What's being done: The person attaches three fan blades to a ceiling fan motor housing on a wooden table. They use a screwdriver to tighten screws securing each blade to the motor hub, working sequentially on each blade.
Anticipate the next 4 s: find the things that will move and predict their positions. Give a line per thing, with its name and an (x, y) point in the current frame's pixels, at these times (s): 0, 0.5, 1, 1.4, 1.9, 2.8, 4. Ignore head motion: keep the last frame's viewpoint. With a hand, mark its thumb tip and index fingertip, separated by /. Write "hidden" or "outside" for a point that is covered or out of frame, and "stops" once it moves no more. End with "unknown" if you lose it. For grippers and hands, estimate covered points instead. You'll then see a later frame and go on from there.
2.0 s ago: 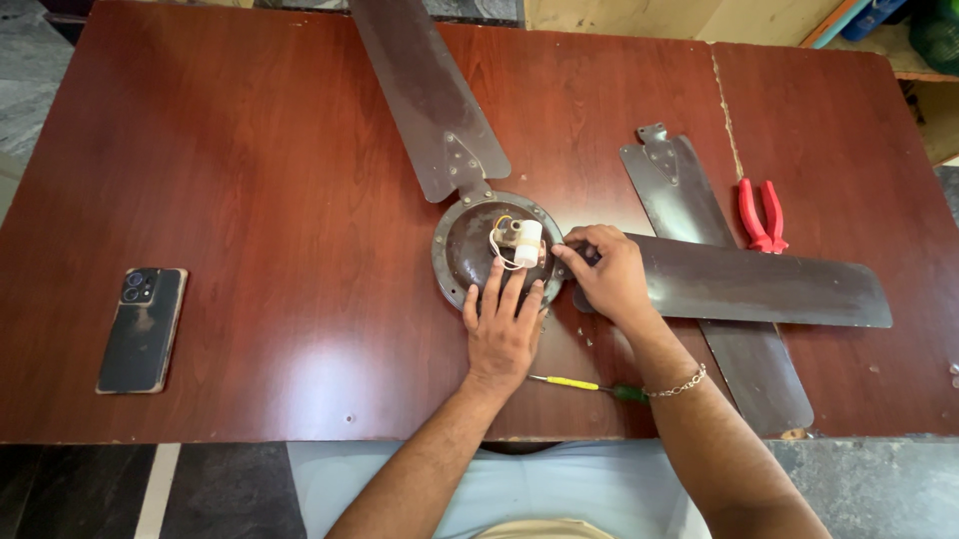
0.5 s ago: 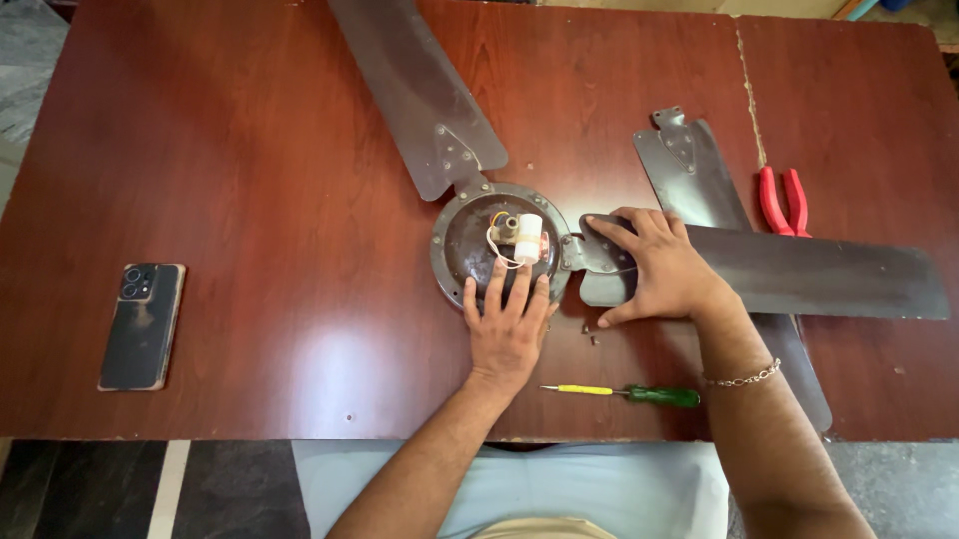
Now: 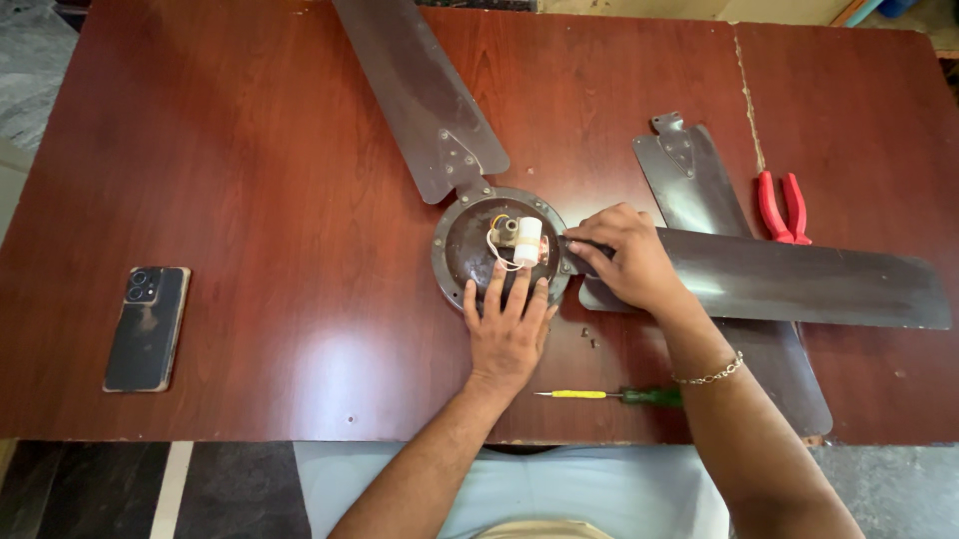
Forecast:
green and yellow screwdriver: (617, 395) (617, 395) (617, 395) (617, 395) (615, 391) (649, 196) (619, 192)
right hand: (577, 251)/(572, 238) (566, 249)/(576, 243) (562, 243)/(577, 236) (559, 241)/(575, 238) (649, 404)/(641, 364) (674, 175)/(722, 133) (619, 180)/(670, 139)

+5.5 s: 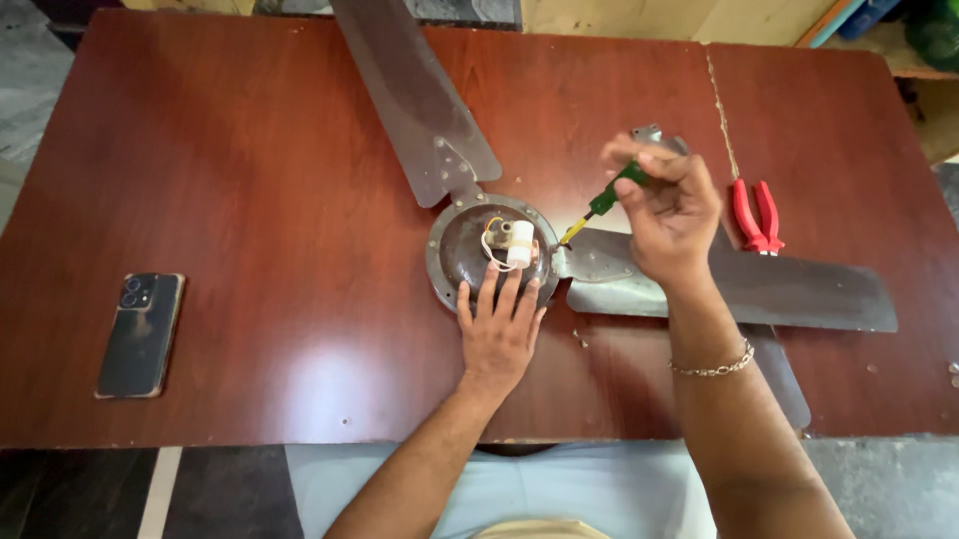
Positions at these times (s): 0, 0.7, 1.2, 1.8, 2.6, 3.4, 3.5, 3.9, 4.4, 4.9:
brown fan blade: (730, 284) (730, 284) (730, 284) (730, 284) (730, 284) (669, 158) (649, 144) (564, 102) (470, 94) (467, 96)
brown fan blade: (761, 356) (761, 356) (761, 356) (761, 356) (761, 356) (761, 356) (761, 356) (761, 356) (705, 275) (709, 279)
green and yellow screwdriver: (607, 198) (615, 207) (612, 210) (610, 200) (633, 222) (690, 290) (691, 299) (660, 315) (618, 326) (618, 326)
left hand: (541, 311)/(532, 282) (538, 311)/(530, 282) (540, 312)/(531, 282) (540, 310)/(533, 280) (539, 309)/(531, 279) (565, 341)/(554, 321) (562, 336)/(550, 317) (551, 328)/(542, 312) (541, 316)/(541, 292) (533, 316)/(538, 289)
right hand: (616, 188)/(645, 175) (613, 189)/(639, 182) (603, 191)/(636, 187) (607, 191)/(633, 168) (627, 190)/(659, 184) (721, 309)/(754, 320) (716, 319)/(749, 330) (652, 332)/(672, 336) (677, 309)/(742, 258) (705, 317)/(764, 271)

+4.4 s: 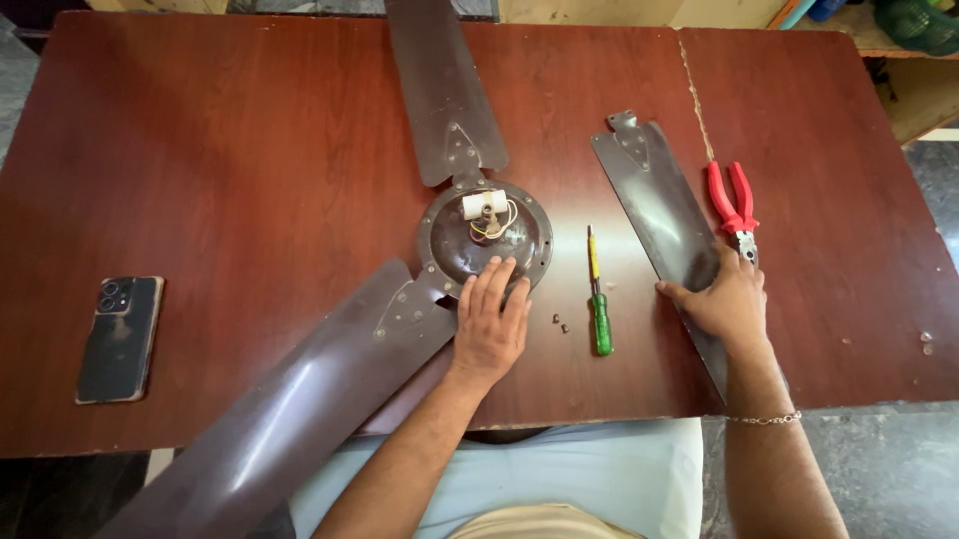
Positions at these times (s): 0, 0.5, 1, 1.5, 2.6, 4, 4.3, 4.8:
brown fan blade: (683, 255) (691, 259) (705, 302) (697, 294) stops
small metal screw: (565, 328) (565, 328) (565, 328) (565, 328) hidden (537, 324) (538, 327) hidden
left hand: (527, 304)/(526, 280) (519, 305)/(523, 277) (519, 299)/(522, 266) (509, 301)/(528, 260) (523, 334)/(515, 336) (531, 334)/(536, 322) (537, 343)/(539, 324) (532, 322)/(531, 315)
right hand: (661, 292)/(723, 239) (690, 299)/(746, 251) (747, 353)/(740, 269) (742, 346)/(708, 273) (570, 336)/(570, 331) (542, 332)/(545, 322) (543, 333)/(546, 325) (574, 331)/(577, 327)

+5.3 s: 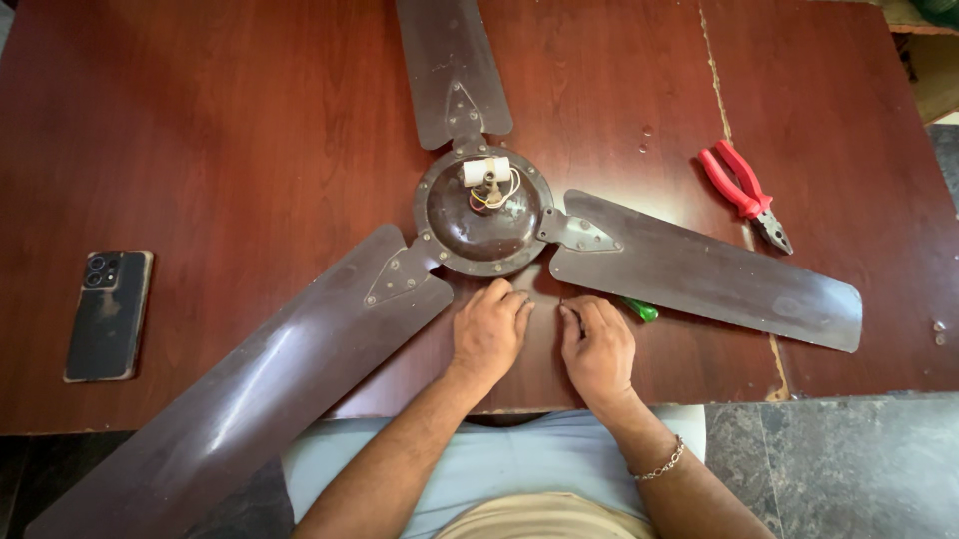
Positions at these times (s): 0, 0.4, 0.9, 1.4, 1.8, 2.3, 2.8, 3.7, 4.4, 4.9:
small metal screw: (562, 302) (550, 305) (545, 306) (549, 306) (571, 302) (558, 209) (567, 216) (587, 216) (596, 202) (597, 195)
left hand: (531, 307)/(525, 302) (537, 305)/(532, 299) (535, 307)/(541, 301) (542, 317)/(546, 297) (535, 305)/(539, 294) (550, 321)/(554, 313) (538, 301)/(536, 293) stops
right hand: (566, 308)/(567, 302) (558, 312)/(557, 302) (552, 313)/(553, 306) (556, 311)/(558, 304) (574, 308)/(574, 300) (562, 211)/(563, 205) (569, 222)/(570, 218) (592, 222)/(591, 218) (599, 204)/(600, 203) (597, 200)/(600, 196)

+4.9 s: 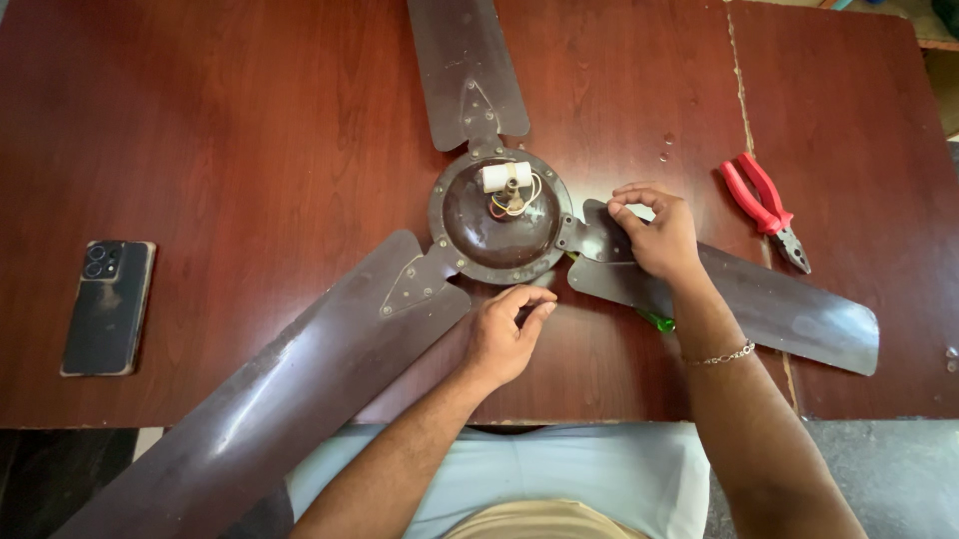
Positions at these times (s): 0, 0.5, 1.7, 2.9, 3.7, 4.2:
small metal screw: (611, 202) (570, 211) stops
left hand: (550, 306)/(550, 297) (550, 307)/(550, 296) (552, 306)/(552, 296) (569, 302)/(566, 294) stops
right hand: (611, 207)/(613, 203) (575, 213)/(574, 212) (572, 222)/(573, 220) stops

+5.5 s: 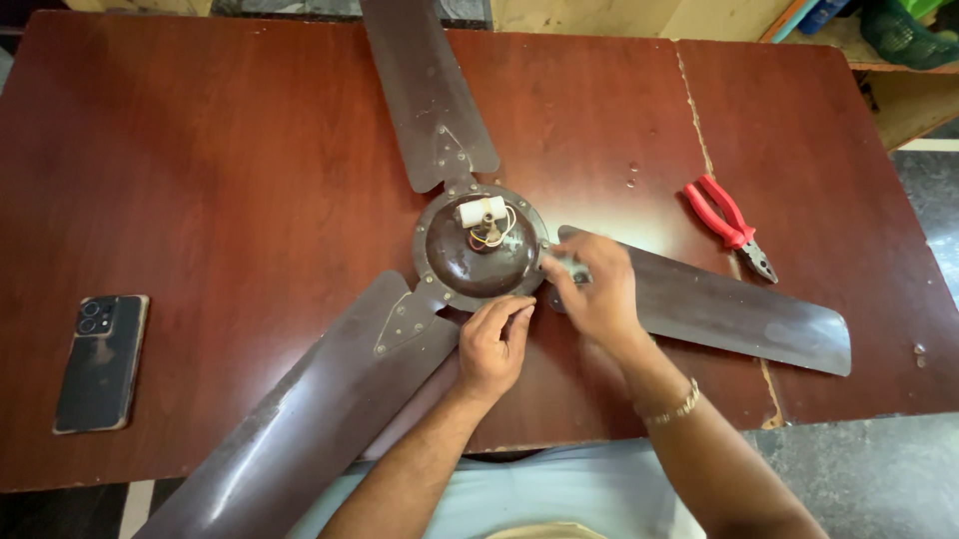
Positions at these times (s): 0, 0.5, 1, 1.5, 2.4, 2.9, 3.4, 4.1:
small metal screw: hidden (535, 305) (540, 264) (536, 266) stops
left hand: (528, 310)/(527, 300) (528, 312)/(532, 303) (537, 316)/(531, 303) (541, 320)/(533, 304) stops
right hand: (545, 264)/(554, 251) (544, 306)/(541, 294) (546, 268)/(544, 259) (543, 270)/(543, 263) (533, 269)/(543, 265) stops

